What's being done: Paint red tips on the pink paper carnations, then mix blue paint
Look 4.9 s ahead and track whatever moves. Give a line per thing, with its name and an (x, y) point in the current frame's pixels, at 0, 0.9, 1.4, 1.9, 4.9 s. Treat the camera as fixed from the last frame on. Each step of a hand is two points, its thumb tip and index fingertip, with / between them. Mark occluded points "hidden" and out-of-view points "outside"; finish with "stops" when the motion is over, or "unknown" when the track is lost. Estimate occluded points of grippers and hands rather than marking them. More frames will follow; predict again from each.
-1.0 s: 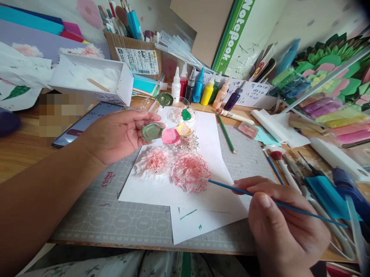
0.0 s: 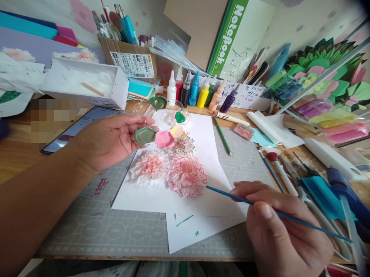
clear plastic paint palette: (162, 122) (155, 126) (153, 127) (157, 126) hidden
thin blue paintbrush: (273, 211) (257, 190) (248, 183) (240, 188) (238, 157)
right hand: (255, 204)/(248, 205) (259, 195)/(253, 188) (256, 189)/(246, 179) (259, 198)/(249, 197) (237, 151)/(236, 156)

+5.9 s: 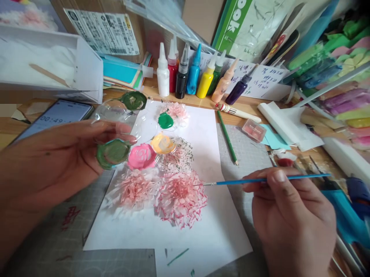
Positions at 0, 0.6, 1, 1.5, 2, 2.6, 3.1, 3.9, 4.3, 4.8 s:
clear plastic paint palette: (139, 130) (140, 125) (145, 134) (149, 139) (152, 149) (156, 149) (156, 151) (157, 151) (157, 149) (151, 140)
thin blue paintbrush: (263, 180) (271, 189) (268, 192) (255, 220) (254, 222) (278, 223) (269, 227) (253, 243) (291, 242) (285, 251)
left hand: (101, 127)/(113, 117) (116, 123)/(124, 121) (122, 131)/(129, 132) (124, 136)/(132, 137) (120, 147)/(139, 143) (132, 145)/(140, 147) (131, 148)/(142, 146) (133, 151)/(144, 146) (132, 147)/(142, 147) (124, 137)/(132, 140)
right hand: (271, 170)/(268, 178) (286, 171)/(277, 187) (292, 177)/(269, 189) (234, 211)/(226, 219) (232, 216)/(220, 221) (256, 211)/(246, 214) (247, 217)/(236, 228) (238, 229)/(224, 245) (256, 224)/(245, 238) (255, 227)/(254, 248)

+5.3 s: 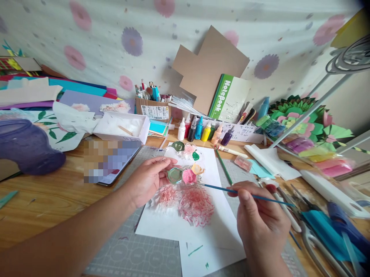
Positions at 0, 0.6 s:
right hand: (239, 191)/(238, 192) (245, 188)/(244, 193)

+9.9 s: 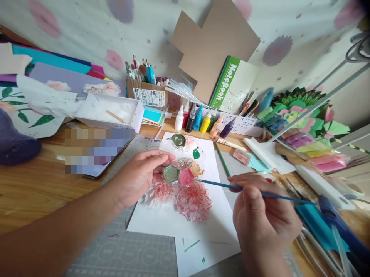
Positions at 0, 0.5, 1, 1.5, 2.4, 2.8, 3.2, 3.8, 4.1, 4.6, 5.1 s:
thin blue paintbrush: (254, 192) (261, 190) (260, 201) (243, 206) (245, 205) (245, 205) (247, 204) (249, 195) (254, 194) (249, 198) (245, 199)
right hand: (245, 187)/(243, 187) (256, 182)/(251, 187) (258, 193)/(250, 200) (236, 199)/(232, 206) (235, 195)/(232, 205) (234, 196)/(231, 207) (235, 196)/(231, 207) (240, 189)/(237, 190) (257, 186)/(246, 192) (238, 193)/(234, 202) (229, 193)/(229, 202)

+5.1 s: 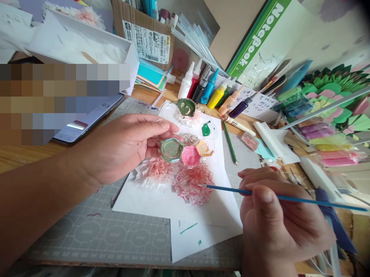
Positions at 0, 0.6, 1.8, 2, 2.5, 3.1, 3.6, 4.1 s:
thin blue paintbrush: (283, 198) (287, 199) (285, 201) (293, 196) (288, 191) (278, 191) (278, 192) (275, 183)
right hand: (255, 184)/(251, 195) (262, 185)/(257, 192) (260, 189)/(252, 199) (290, 184)/(280, 192) (271, 182)/(262, 188) (260, 184)/(253, 190) (263, 184)/(254, 190) (262, 175)/(254, 178)

